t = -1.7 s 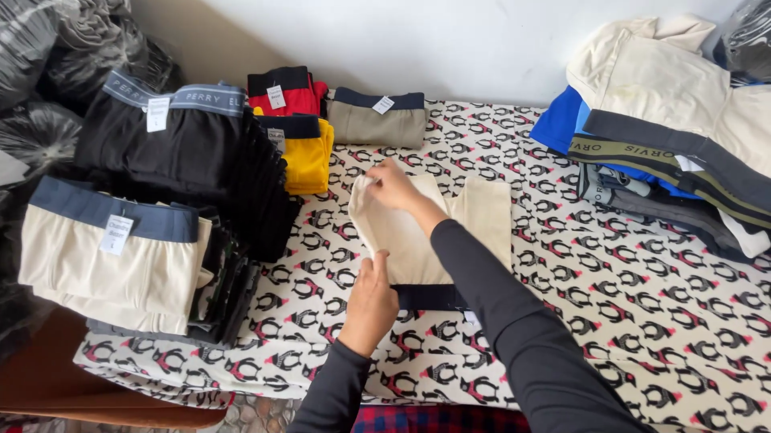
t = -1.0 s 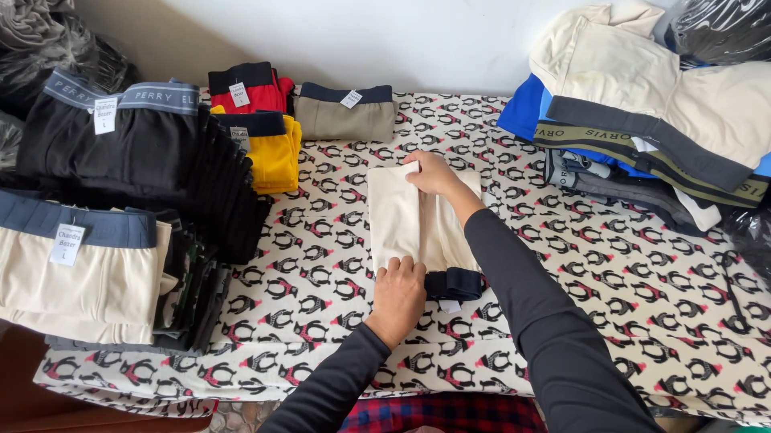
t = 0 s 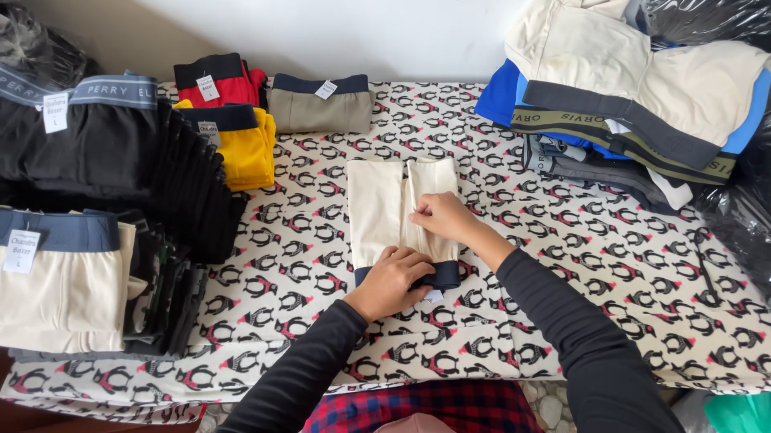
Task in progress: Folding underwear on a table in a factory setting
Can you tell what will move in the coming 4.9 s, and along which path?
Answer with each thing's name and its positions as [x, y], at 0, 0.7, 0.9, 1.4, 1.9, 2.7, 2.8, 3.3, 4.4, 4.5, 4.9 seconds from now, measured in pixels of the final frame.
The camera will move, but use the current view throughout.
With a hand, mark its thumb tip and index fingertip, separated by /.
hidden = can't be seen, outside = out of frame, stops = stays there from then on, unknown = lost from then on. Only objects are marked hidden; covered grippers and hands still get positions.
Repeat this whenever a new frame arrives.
left hand: [428, 286]/[430, 274] [436, 291]/[435, 277] [437, 283]/[438, 262] [431, 276]/[438, 248] [430, 284]/[434, 258] [431, 285]/[435, 259] [430, 285]/[435, 260] [405, 229]/[408, 206] [422, 222]/[402, 190] [424, 225]/[403, 190] [432, 268]/[429, 232]
right hand: [414, 217]/[420, 214] [454, 292]/[452, 270] [435, 244]/[433, 241] [422, 206]/[428, 179] [428, 249]/[417, 223] [447, 284]/[450, 271] [450, 279]/[452, 273] [437, 224]/[434, 222] [419, 194]/[423, 175] [418, 196]/[422, 176] [433, 259]/[434, 255]

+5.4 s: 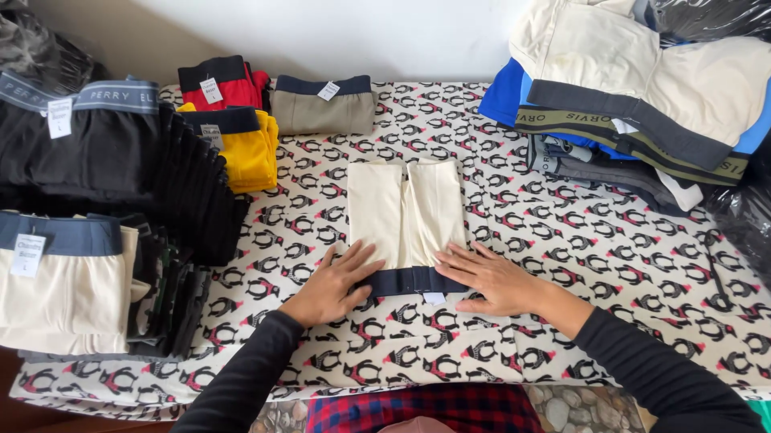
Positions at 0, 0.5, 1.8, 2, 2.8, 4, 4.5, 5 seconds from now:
left hand: [370, 291]/[385, 263] [349, 286]/[376, 268] [359, 220]/[358, 235] [355, 218]/[356, 232] [360, 211]/[350, 216] [365, 209]/[348, 208] [371, 219]/[360, 205] [372, 221]/[361, 208]
right hand: [454, 305]/[435, 268] [458, 285]/[433, 263] [455, 208]/[466, 223] [454, 205]/[467, 216] [453, 204]/[463, 190] [448, 199]/[450, 191] [421, 226]/[427, 211] [436, 205]/[436, 200]

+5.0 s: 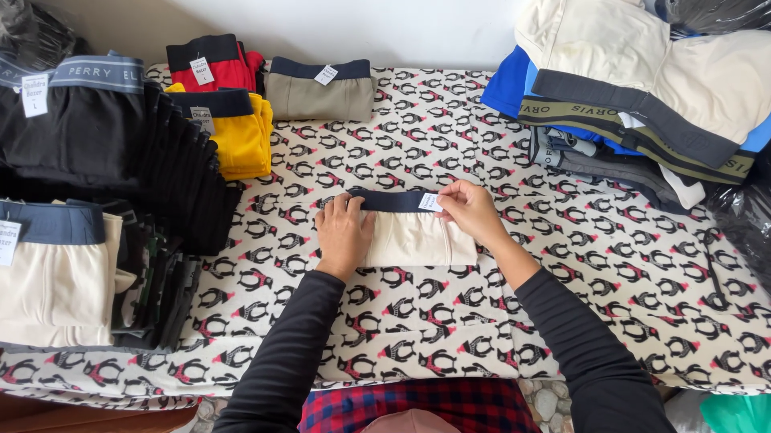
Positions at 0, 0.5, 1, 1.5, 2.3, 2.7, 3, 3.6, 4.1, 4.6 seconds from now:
left hand: [372, 216]/[361, 202] [370, 215]/[363, 200] [406, 240]/[416, 217] [408, 239]/[417, 219] [411, 241]/[421, 222] [411, 241]/[421, 221] [415, 243]/[417, 215] [383, 223]/[369, 198] [362, 208]/[358, 187] [356, 201]/[333, 180]
right hand: [439, 202]/[438, 197] [428, 221]/[428, 216] [428, 229]/[426, 216] [426, 230]/[424, 229] [455, 201]/[455, 192] [448, 200]/[446, 188] [427, 221]/[433, 195] [431, 220]/[431, 197] [450, 211]/[460, 194] [449, 195]/[463, 171]

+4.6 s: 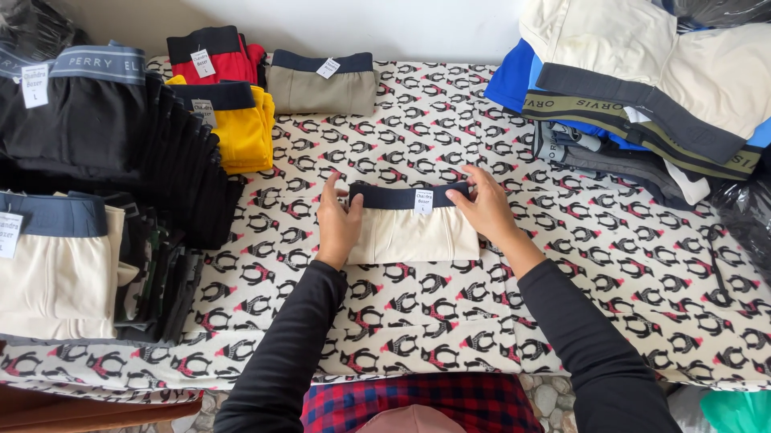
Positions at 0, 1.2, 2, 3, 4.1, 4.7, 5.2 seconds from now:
left hand: [358, 198]/[335, 177] [353, 213]/[346, 215] [367, 190]/[354, 190] [369, 195]/[365, 192] [417, 225]/[401, 201] [425, 234]/[402, 200] [422, 235]/[402, 200]
right hand: [452, 192]/[465, 168] [456, 195]/[466, 184] [451, 194]/[457, 185] [458, 191]/[457, 183] [425, 239]/[429, 210] [429, 241]/[438, 205] [436, 210]/[439, 189]

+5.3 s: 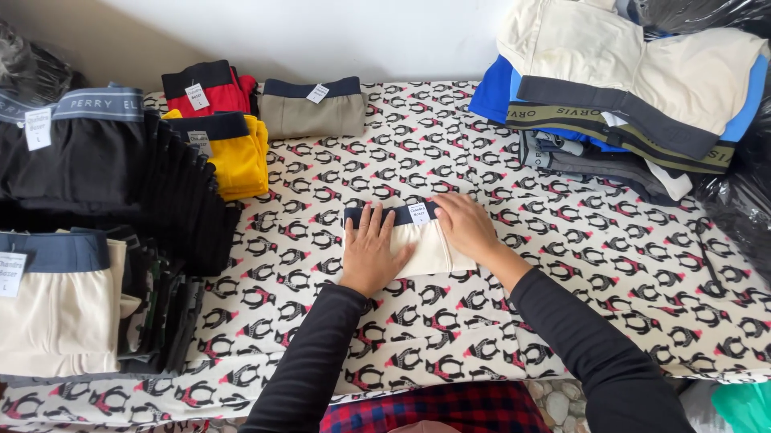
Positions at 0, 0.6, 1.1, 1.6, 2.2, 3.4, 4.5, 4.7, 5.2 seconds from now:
cream boxer briefs with navy waistband: [407, 238] [407, 237] [407, 240] [407, 240] [406, 243] [371, 170] [327, 92] [316, 96] [316, 96]
left hand: [414, 244]/[392, 213] [409, 238]/[391, 211] [409, 239]/[392, 212] [390, 224]/[377, 209] [355, 230]/[338, 229] [310, 180]/[321, 164] [311, 117]/[302, 96] [371, 138]/[361, 113] [430, 199]/[421, 180]
right hand: [435, 212]/[431, 199] [440, 200]/[440, 195] [429, 212]/[425, 194] [430, 215]/[425, 195] [448, 215]/[465, 213] [429, 181]/[416, 161] [373, 122]/[372, 95] [426, 102]/[431, 77] [537, 96]/[548, 74]

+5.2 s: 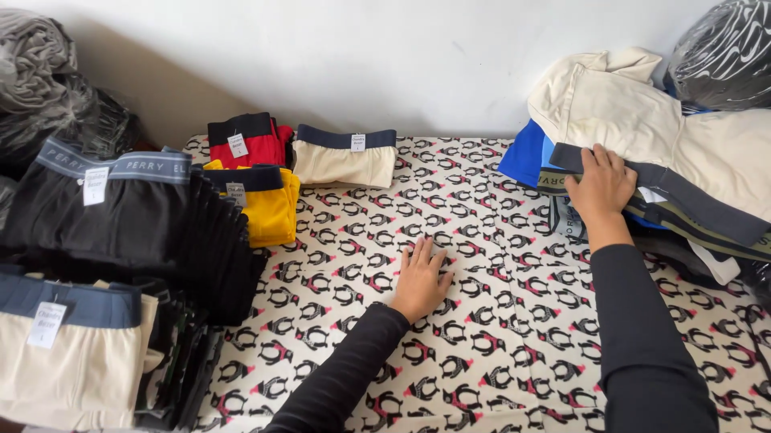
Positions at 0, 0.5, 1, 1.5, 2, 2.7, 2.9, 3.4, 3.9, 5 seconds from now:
cream boxer briefs with charcoal waistband: [669, 150] [670, 177] [566, 269] [493, 265] [466, 267] [454, 274] [451, 220] [435, 263] [433, 296] [434, 292]
left hand: [452, 272]/[444, 250] [453, 270]/[449, 244] [476, 261]/[477, 251] [402, 221]/[392, 216] [371, 225]/[378, 218] [328, 187]/[325, 195] [332, 163]/[335, 163] [350, 314]/[357, 308] [338, 372]/[344, 370] [517, 375]/[528, 340]
right hand: [572, 172]/[584, 151] [564, 183]/[567, 183] [491, 264]/[492, 259] [525, 284]/[522, 272] [536, 273]/[533, 245] [573, 230]/[567, 212] [579, 183]/[579, 166] [535, 311]/[514, 303] [539, 364]/[519, 352] [509, 265]/[516, 241]

